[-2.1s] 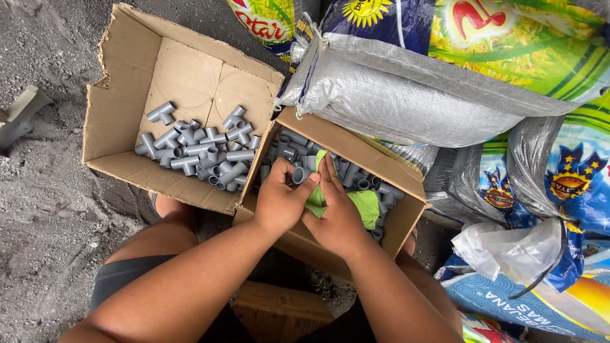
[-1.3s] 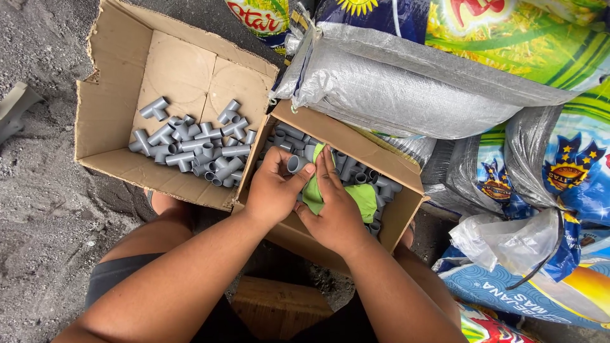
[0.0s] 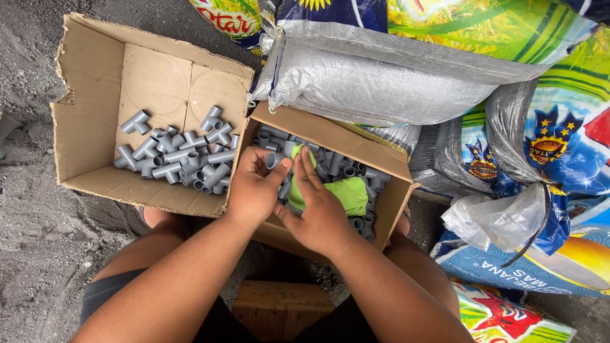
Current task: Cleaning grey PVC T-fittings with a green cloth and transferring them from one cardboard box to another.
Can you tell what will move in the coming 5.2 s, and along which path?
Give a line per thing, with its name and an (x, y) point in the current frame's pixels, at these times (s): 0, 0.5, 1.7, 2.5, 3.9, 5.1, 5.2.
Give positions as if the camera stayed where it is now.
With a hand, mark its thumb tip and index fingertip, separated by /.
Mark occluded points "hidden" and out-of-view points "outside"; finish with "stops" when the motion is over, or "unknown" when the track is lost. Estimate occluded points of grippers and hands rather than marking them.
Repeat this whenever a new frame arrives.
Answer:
grey PVC T-fitting: (275, 163) (282, 156) (299, 150) (299, 161) (313, 192) (303, 176) (303, 176)
green cloth: (338, 192) (337, 196) (336, 193) (343, 189) (322, 224) (351, 188) (352, 189)
left hand: (285, 159)/(276, 160) (284, 160)/(271, 146) (287, 155)/(296, 182) (312, 168)/(310, 180) (305, 198)/(316, 177) (299, 168)/(302, 161) (296, 166)/(300, 160)
right hand: (275, 215)/(295, 157) (274, 224)/(291, 166) (276, 222)/(291, 168) (291, 209)/(315, 151) (305, 201)/(308, 188) (301, 200)/(308, 161) (302, 200)/(310, 160)

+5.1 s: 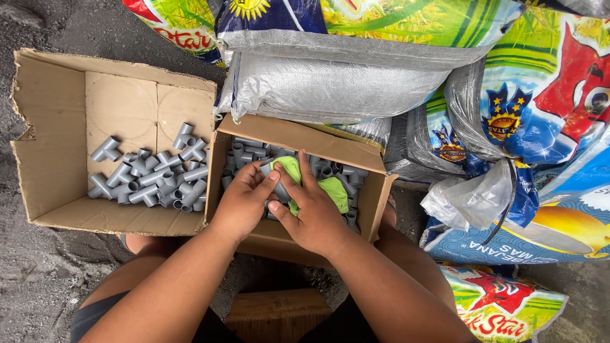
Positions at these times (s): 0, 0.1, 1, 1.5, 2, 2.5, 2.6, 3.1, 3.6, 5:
grey PVC T-fitting: (276, 182) (277, 182) (274, 175) (265, 171) (260, 175) (250, 180) (269, 191) (258, 189) (255, 191) (281, 188)
green cloth: (322, 188) (323, 188) (302, 179) (327, 190) (284, 198) (308, 193) (283, 200) (279, 198) (291, 199) (300, 203)
left hand: (271, 175)/(274, 167) (268, 173)/(272, 167) (278, 180)/(273, 170) (270, 177)/(263, 168) (270, 182)/(266, 163) (254, 189)/(250, 166) (271, 201)/(268, 178) (259, 197)/(255, 175) (257, 201)/(254, 177) (289, 194)/(291, 169)
right hand: (273, 206)/(277, 166) (275, 206)/(279, 165) (295, 180)/(293, 163) (285, 189)/(282, 173) (280, 180)/(276, 169) (272, 190)/(264, 180) (280, 184)/(267, 172) (268, 178)/(263, 170) (268, 184)/(261, 177) (292, 178)/(292, 171)

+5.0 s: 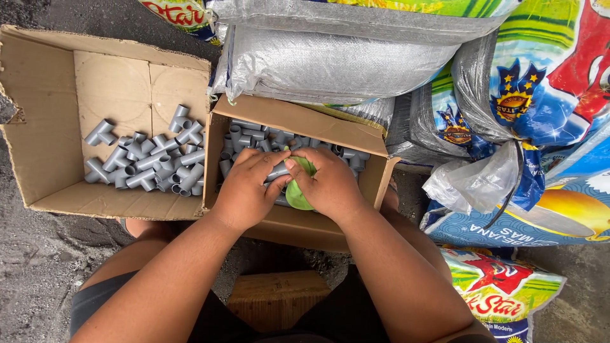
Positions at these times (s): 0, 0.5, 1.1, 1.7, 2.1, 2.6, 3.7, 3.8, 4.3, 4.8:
grey PVC T-fitting: (279, 171) (280, 175) (273, 173) (276, 177) (277, 173) (277, 172) (269, 179) (268, 176) (262, 177) (258, 170)
green cloth: (299, 186) (300, 188) (299, 189) (297, 193) (298, 190) (300, 183) (335, 179) (324, 182) stops
left hand: (288, 177)/(289, 151) (289, 179)/(288, 154) (282, 177)/(280, 149) (286, 181)/(286, 161) (278, 177)/(279, 161) (277, 174)/(278, 158) (280, 187)/(277, 156) (281, 185)/(277, 155) (275, 184)/(273, 159) (268, 175)/(262, 151)
right hand: (291, 160)/(290, 153) (293, 162)/(299, 175) (286, 152)/(290, 180) (286, 162)/(304, 186) (292, 161)/(300, 179) (294, 162)/(301, 170) (285, 172)/(275, 167) (287, 165)/(283, 158) (276, 168)/(282, 167) (268, 180)/(268, 154)

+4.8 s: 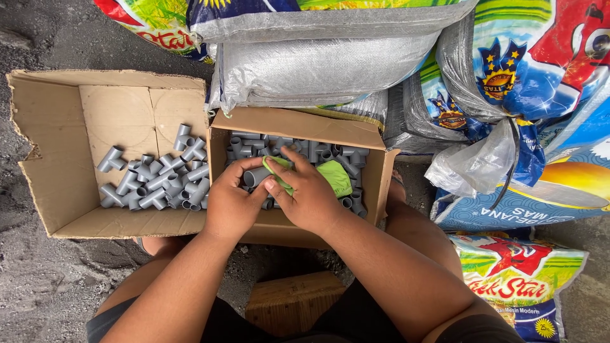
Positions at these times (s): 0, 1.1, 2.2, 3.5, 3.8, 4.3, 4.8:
grey PVC T-fitting: (259, 176) (259, 177) (244, 171) (274, 180) (273, 177) (273, 179) (268, 173)
left hand: (270, 180)/(262, 158) (271, 182)/(260, 157) (251, 174)/(237, 157) (257, 161)/(266, 181) (254, 160)/(265, 182) (263, 164)/(266, 184) (256, 163)/(257, 175)
right hand: (270, 185)/(267, 160) (259, 198)/(263, 162) (259, 190)/(261, 154) (268, 191)/(278, 177) (269, 188)/(282, 175) (273, 177)/(283, 180) (265, 184)/(276, 168)

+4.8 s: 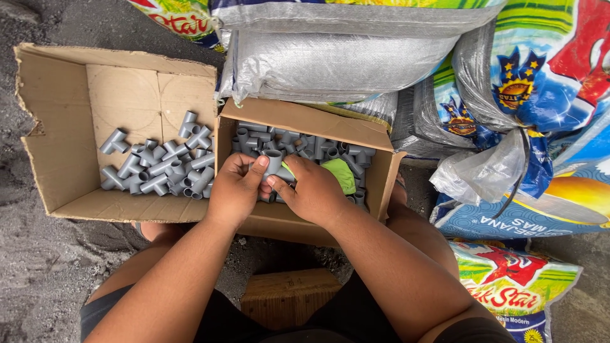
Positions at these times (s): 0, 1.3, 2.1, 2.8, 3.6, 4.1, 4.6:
grey PVC T-fitting: (274, 167) (277, 192) (290, 168) (279, 179) (290, 158) (285, 153) (268, 172)
green cloth: (335, 174) (306, 191) (306, 194) (291, 205) (325, 176) (301, 186) (294, 178)
left hand: (264, 156)/(264, 168) (289, 197)/(281, 182) (301, 172)/(302, 162) (283, 185)/(281, 159) (299, 163)/(287, 142) (294, 154)/(280, 138) (274, 160)/(274, 166)
right hand: (272, 178)/(283, 163) (281, 189)/(267, 169) (292, 154)/(297, 186) (280, 189)/(282, 164) (304, 179)/(307, 149) (310, 171)/(301, 149) (279, 182)/(288, 168)

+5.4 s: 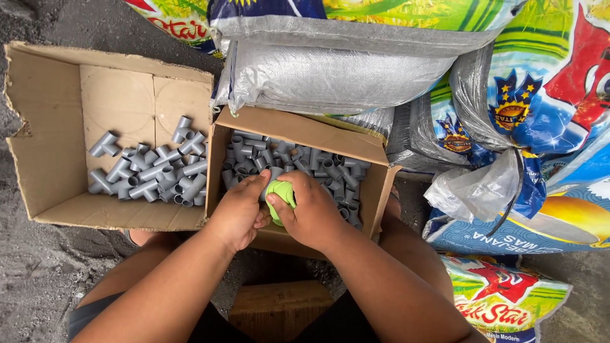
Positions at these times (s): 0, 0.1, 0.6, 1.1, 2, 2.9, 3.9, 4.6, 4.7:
grey PVC T-fitting: (271, 181) (277, 182) (259, 168) (250, 187) (226, 217) (186, 186) hidden hidden hidden
green cloth: (280, 197) (285, 195) (279, 187) (257, 215) (248, 232) (261, 215) (370, 199) (401, 183) (399, 183)
left hand: (267, 171)/(273, 182) (270, 167)/(276, 181) (257, 165)/(260, 157) (244, 192)/(249, 190) (202, 217)/(224, 225) (188, 193)/(187, 199) (274, 206)/(271, 192) (305, 186)/(322, 153) (308, 188)/(322, 154)
right hand: (273, 195)/(283, 176) (289, 179)/(292, 180) (277, 184)/(284, 150) (263, 207)/(257, 184) (230, 241)/(217, 224) (265, 185)/(263, 182) (411, 177)/(407, 175) (460, 155)/(444, 159) (453, 156)/(440, 160)

